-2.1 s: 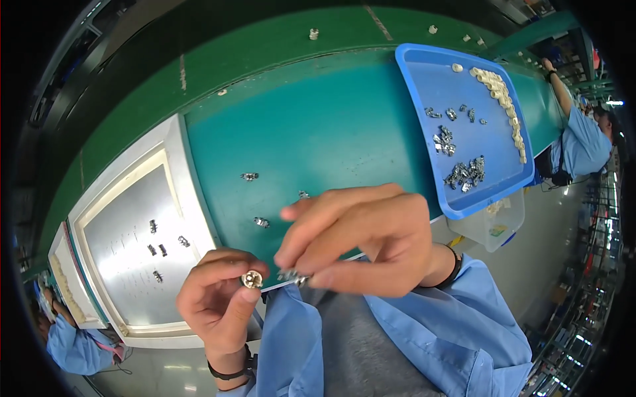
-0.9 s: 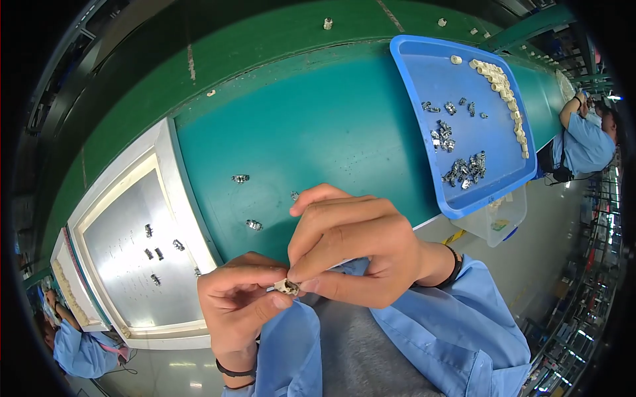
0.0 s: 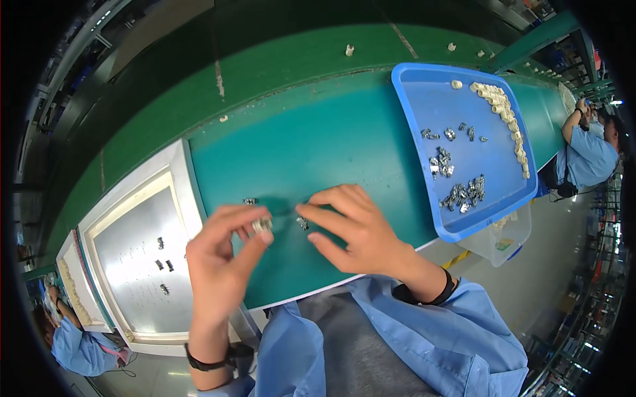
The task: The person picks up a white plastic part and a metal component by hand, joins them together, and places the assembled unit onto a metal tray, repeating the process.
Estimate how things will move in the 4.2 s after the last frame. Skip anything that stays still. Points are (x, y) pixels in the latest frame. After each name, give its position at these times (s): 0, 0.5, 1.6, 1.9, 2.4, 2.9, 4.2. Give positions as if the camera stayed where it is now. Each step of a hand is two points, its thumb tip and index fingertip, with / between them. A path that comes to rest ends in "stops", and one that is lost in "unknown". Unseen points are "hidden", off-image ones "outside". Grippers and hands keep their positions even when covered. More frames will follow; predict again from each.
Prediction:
white plastic socket: (262, 226) (255, 82) (287, 71) stops
white plastic socket: hidden hidden hidden hidden hidden (171, 317) (254, 314)
small metal component: (302, 222) hidden hidden (301, 217) (307, 224) (277, 268) hidden
left hand: (268, 237)/(261, 210) (255, 89)/(250, 81) (134, 332)/(132, 336) (128, 329)/(126, 332) (125, 326)/(123, 328) (170, 319)/(159, 307) (254, 321)/(260, 300)
right hand: (314, 244)/(299, 218) (316, 230)/(307, 218) (328, 219)/(323, 212) (316, 222)/(306, 214) (317, 222)/(312, 220) (292, 267)/(279, 263) (281, 316)/(266, 318)

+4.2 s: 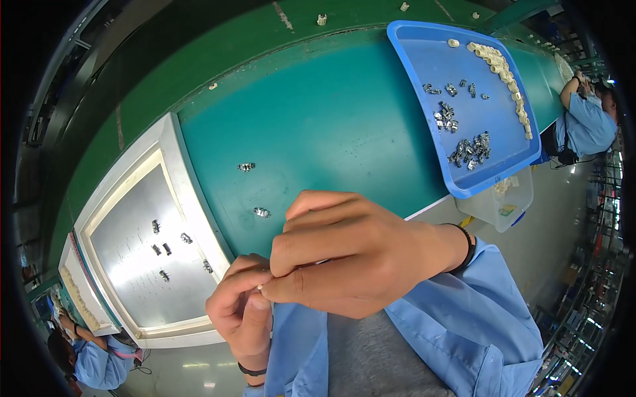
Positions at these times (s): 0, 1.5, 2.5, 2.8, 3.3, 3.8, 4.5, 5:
white plastic socket: (260, 288) (264, 34) (302, 18) stops
white plastic socket: hidden hidden hidden hidden hidden hidden (269, 259) (284, 259)
small metal component: (261, 212) hidden (280, 219) (281, 220) (283, 210) (285, 200) (301, 241) (297, 249)
left hand: (261, 295)/(266, 271) (261, 37)/(258, 30) (262, 33)/outside (106, 267)/(97, 266) (142, 330)/(143, 337) (133, 323)/(129, 326) (277, 265)/(261, 248) (280, 266)/(271, 244)
right hand: (291, 286)/(275, 289) (281, 232)/(284, 227) (299, 224)/(302, 224) (300, 210)/(291, 209) (304, 194)/(293, 192) (296, 194)/(286, 190) (316, 244)/(294, 230) (309, 255)/(289, 242)

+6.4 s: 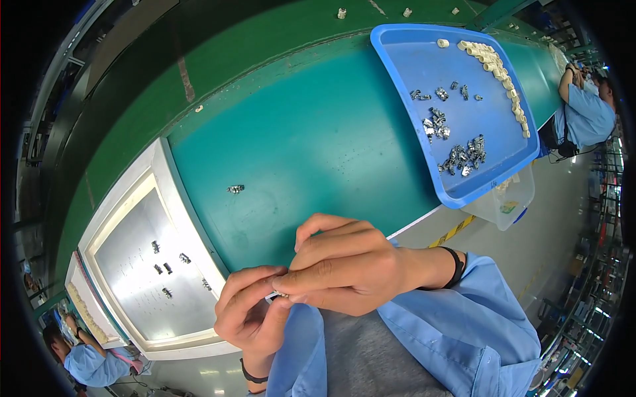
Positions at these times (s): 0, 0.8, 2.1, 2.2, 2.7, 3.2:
white plastic socket: (279, 293) (279, 297) (305, 14) stops
left hand: (292, 295)/(272, 274) (291, 304)/(269, 281) (284, 21)/(275, 8) (250, 19)/outside (168, 274)/(152, 246) (168, 283)/(169, 278)
right hand: (292, 297)/(279, 283) (291, 299)/(283, 292) (333, 220)/(324, 199) (334, 218)/(324, 198) (341, 209)/(329, 196) (242, 268)/(220, 258)

